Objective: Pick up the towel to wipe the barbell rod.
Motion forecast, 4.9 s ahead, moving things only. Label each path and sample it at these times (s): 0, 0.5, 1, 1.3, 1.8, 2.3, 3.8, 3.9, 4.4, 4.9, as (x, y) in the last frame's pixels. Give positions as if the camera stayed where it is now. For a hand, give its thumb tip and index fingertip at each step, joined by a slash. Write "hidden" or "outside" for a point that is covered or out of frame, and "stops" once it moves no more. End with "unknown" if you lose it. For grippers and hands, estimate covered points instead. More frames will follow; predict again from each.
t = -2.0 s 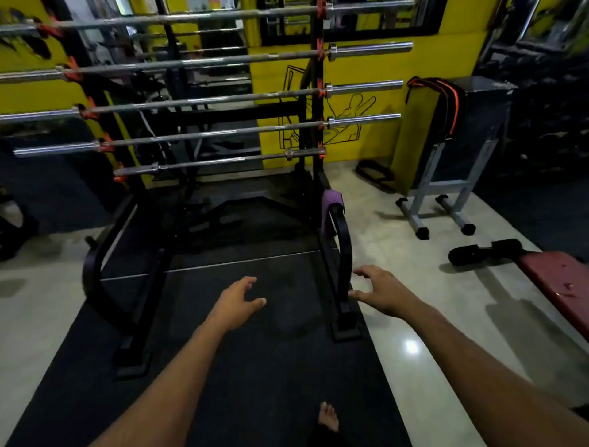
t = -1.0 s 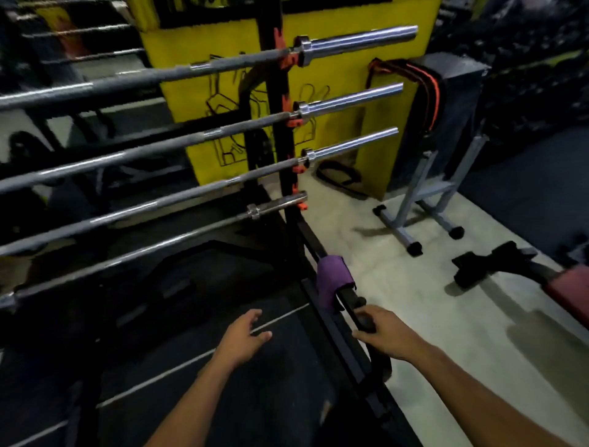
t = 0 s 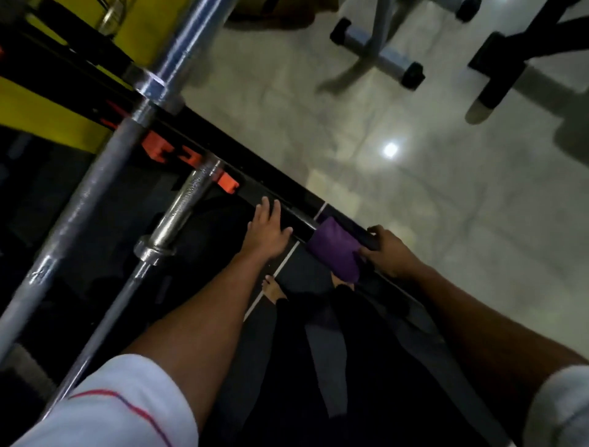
purple towel with black trim: (335, 248) (334, 248) (283, 276) (200, 278) (42, 326) (168, 259) hidden hidden hidden hidden
left hand: (289, 226)/(274, 200) (288, 225)/(282, 193) (249, 278)/(245, 271) (127, 316)/(117, 305) outside (54, 251)/(100, 213) unknown
right hand: (356, 250)/(368, 236) (342, 245)/(350, 246) (285, 285)/(286, 262) (222, 272)/(226, 258) unknown

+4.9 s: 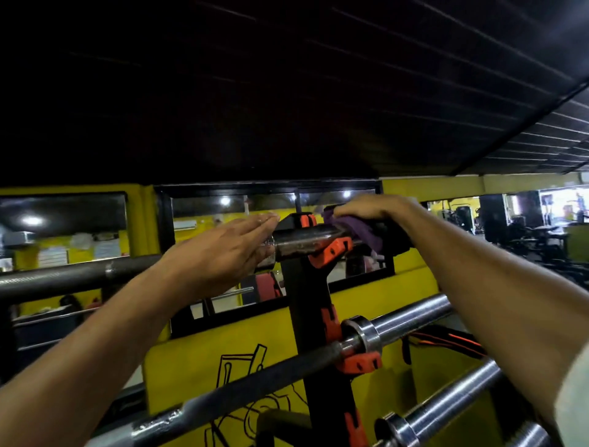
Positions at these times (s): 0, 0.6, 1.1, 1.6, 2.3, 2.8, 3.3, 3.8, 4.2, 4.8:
purple towel with black trim: (366, 230) (368, 232) (365, 234) (357, 235) (329, 243) (305, 241) (292, 264) (424, 319) (373, 254) (370, 262)
left hand: (272, 246)/(279, 208) (271, 248)/(279, 210) (274, 248)/(280, 210) (223, 261)/(248, 223) (191, 259)/(241, 227) (197, 258)/(244, 226) (211, 261)/(245, 232) (273, 248)/(283, 213) (276, 242)/(282, 210) (283, 242)/(285, 208)
right hand: (330, 217)/(344, 228) (329, 217)/(342, 231) (339, 207)/(342, 218) (279, 214)/(288, 212) (269, 220)/(283, 229) (266, 217)/(276, 227) (293, 267)/(286, 252) (465, 280)/(446, 287) (402, 225)/(408, 222) (373, 225)/(385, 224)

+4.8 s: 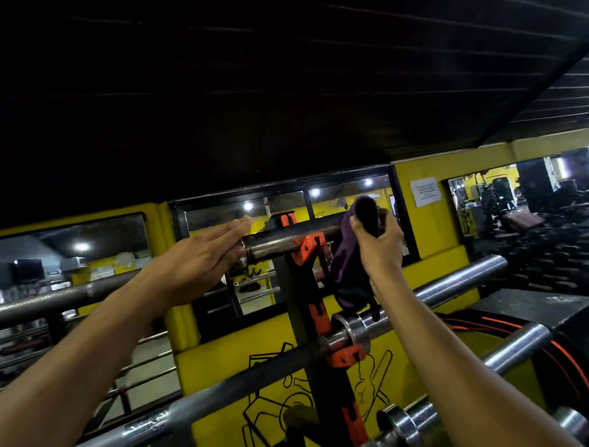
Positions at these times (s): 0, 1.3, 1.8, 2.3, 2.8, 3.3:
purple towel with black trim: (352, 253) (352, 280) (273, 257) (244, 277) (247, 300) (214, 233)
left hand: (245, 244)/(252, 211) (193, 266)/(209, 230) (167, 281)/(190, 244) (163, 282)/(190, 244) (164, 280)/(189, 243) (97, 299)/(130, 265)
right hand: (350, 216)/(364, 213) (352, 255)/(380, 246) (251, 253)/(264, 240) (254, 257)/(276, 244) (262, 263)/(272, 248) (201, 242)/(207, 212)

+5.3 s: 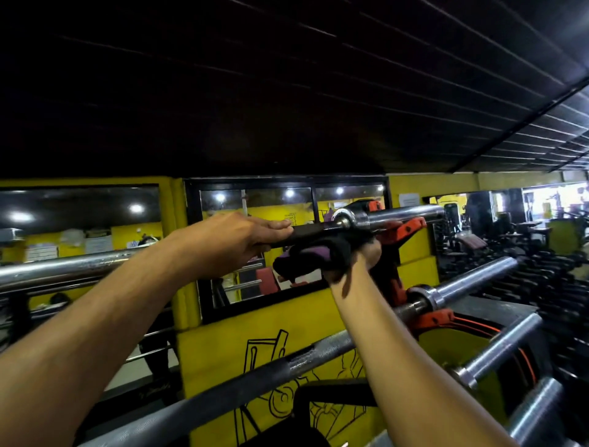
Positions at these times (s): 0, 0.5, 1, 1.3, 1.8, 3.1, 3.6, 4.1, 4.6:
purple towel with black trim: hidden hidden (353, 289) (337, 224) (328, 250) (324, 228) (263, 259) (246, 272) (325, 247)

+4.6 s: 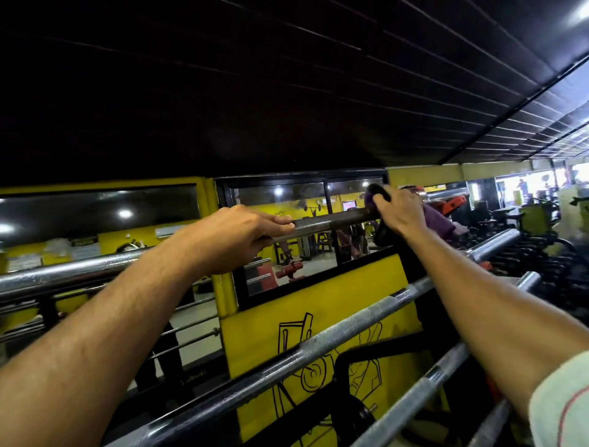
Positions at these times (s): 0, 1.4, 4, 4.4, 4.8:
purple towel with black trim: (410, 218) (403, 267) hidden (346, 242) (316, 225)
left hand: (279, 233)/(306, 214) (366, 224)/(377, 230) (259, 236)/(306, 212) (268, 239)/(308, 216) (226, 231)/(245, 200)
right hand: (377, 194)/(379, 198) (449, 199)/(444, 194) unknown

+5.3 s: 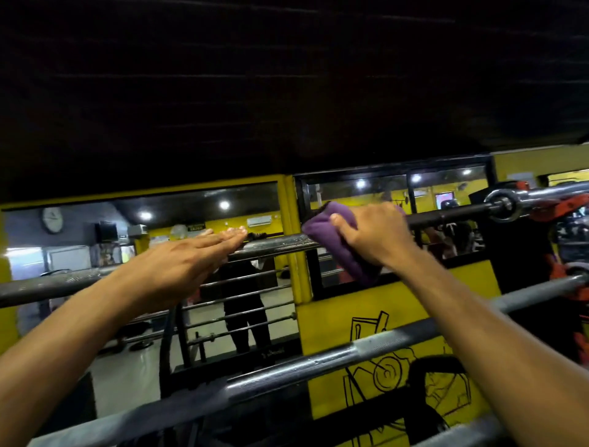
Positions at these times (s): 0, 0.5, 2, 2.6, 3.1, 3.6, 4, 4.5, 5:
purple towel with black trim: (339, 240) (331, 240) (263, 258) (257, 260) (219, 247) (128, 279) (100, 278) (113, 281) (181, 401)
left hand: (221, 257)/(245, 226) (220, 254)/(242, 219) (88, 284)/(117, 246) (95, 275)/(118, 240) (29, 296)/(57, 259) (14, 297)/(53, 266) (33, 296)/(57, 266) (22, 306)/(27, 243) (156, 335)/(170, 303)
right hand: (335, 220)/(348, 228) (321, 208)/(335, 222) (255, 243)/(275, 242) (246, 235)/(267, 233) (202, 211)/(224, 224) (110, 267)/(155, 258) (82, 257)/(120, 263) (83, 246)/(116, 254) (193, 298)/(200, 322)

